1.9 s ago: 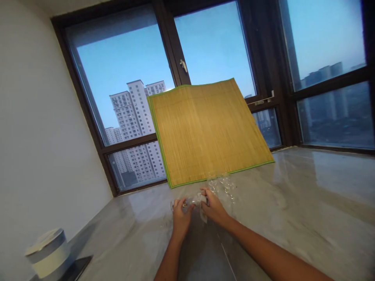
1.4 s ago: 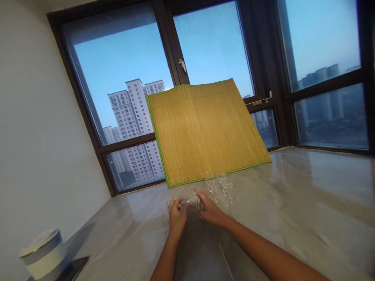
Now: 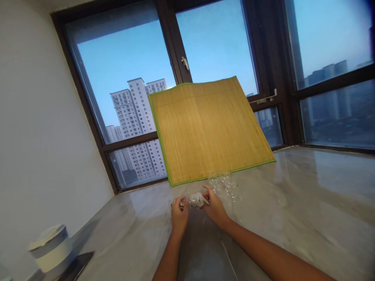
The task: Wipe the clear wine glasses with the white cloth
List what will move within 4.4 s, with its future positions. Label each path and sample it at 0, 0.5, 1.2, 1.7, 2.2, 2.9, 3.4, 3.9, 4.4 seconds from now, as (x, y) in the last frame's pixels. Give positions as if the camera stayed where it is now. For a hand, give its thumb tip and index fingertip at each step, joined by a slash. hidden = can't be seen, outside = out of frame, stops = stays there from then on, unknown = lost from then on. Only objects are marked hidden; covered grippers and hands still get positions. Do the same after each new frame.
white cloth: (198, 201) (195, 199) (195, 203) (197, 203) (201, 195) (197, 213) (208, 230) stops
clear wine glass: (193, 202) (191, 201) (190, 204) (191, 204) (181, 201) (181, 203) (192, 200) (196, 200) (199, 196)
left hand: (187, 199)/(188, 198) (185, 199)/(186, 197) (189, 202)/(191, 201) (186, 197)/(188, 205) (175, 197)/(181, 201) (165, 198)/(176, 197) (193, 202)/(187, 198) (200, 207)/(193, 196) (205, 214)/(189, 190)
right hand: (202, 203)/(201, 187) (200, 198)/(199, 188) (196, 205)/(194, 191) (199, 196)/(198, 191) (204, 191)/(204, 186) (198, 211)/(196, 197) (194, 204)/(199, 185) (196, 200)/(200, 184) (201, 193)/(208, 178)

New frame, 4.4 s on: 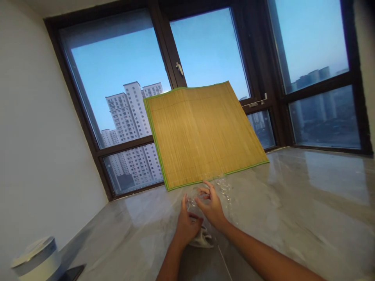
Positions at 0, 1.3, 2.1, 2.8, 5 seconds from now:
clear wine glass: (195, 201) (211, 194) (214, 190) (220, 200) (220, 200)
left hand: (201, 219)/(185, 194) (201, 219)/(199, 207) (188, 205)/(191, 204) (207, 217)/(208, 213) unknown
right hand: (197, 197)/(204, 182) (210, 190)/(219, 178) (213, 188)/(221, 176) (241, 176)/(238, 175) unknown

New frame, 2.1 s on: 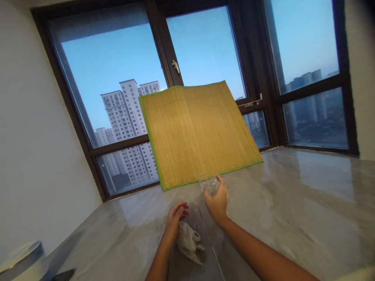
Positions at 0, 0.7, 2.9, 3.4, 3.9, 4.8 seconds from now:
clear wine glass: (209, 190) (215, 200) stops
clear wine glass: (205, 189) (205, 189) hidden (211, 186) (212, 183) (212, 183)
left hand: (183, 206)/(186, 205) (201, 217)/(203, 213) unknown
right hand: (208, 188)/(216, 176) (236, 175)/(233, 175) unknown

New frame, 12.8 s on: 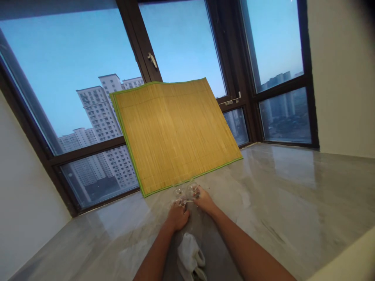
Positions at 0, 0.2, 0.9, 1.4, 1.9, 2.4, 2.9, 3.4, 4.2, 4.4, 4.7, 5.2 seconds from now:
clear wine glass: (180, 201) (180, 201) (178, 202) (174, 203) (170, 206) (167, 208) (149, 213) (140, 221) stops
clear wine glass: (183, 191) (183, 191) (183, 191) (183, 191) (183, 191) (183, 191) (183, 191) (183, 191) (170, 197) (164, 197) (157, 198) (151, 204)
clear wine glass: (195, 192) (192, 194) (191, 195) (189, 198) (187, 200) (187, 201) (188, 200) (189, 198) (187, 197) (192, 191) stops
left hand: (188, 211)/(189, 202) (188, 211)/(190, 200) (186, 213)/(188, 203) (182, 215)/(184, 205) (179, 216)/(179, 203) (174, 218)/(175, 204) (156, 225)/(156, 211) (143, 234)/(144, 224) (174, 192)/(168, 192) unknown
right hand: (195, 200)/(193, 192) (192, 204)/(189, 195) (194, 205)/(189, 196) (192, 207)/(187, 201) (192, 209)/(188, 203) (191, 211)/(187, 204) (189, 209)/(189, 203) (188, 207)/(190, 201) (181, 204)/(184, 198) (186, 196)/(190, 196) (189, 195)/(193, 195) (190, 197)/(193, 196)

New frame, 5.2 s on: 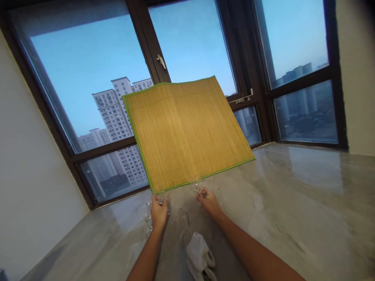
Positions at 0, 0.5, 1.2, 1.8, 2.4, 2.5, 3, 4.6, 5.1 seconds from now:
clear wine glass: (201, 191) (201, 192) (182, 211) (165, 212) (164, 216) stops
left hand: (165, 198)/(157, 194) (166, 204)/(162, 203) (179, 207)/(170, 201) (168, 210)/(157, 204) (141, 235)/(133, 229) (146, 235)/(139, 227) (150, 244)/(153, 237) outside outside
right hand: (198, 196)/(201, 196) (198, 197)/(201, 197) (181, 218)/(182, 215) (190, 206)/(193, 206) (184, 220)/(186, 217) (184, 224)/(185, 220) (174, 230)/(173, 226) (181, 230)/(177, 224) (184, 225)/(183, 225)

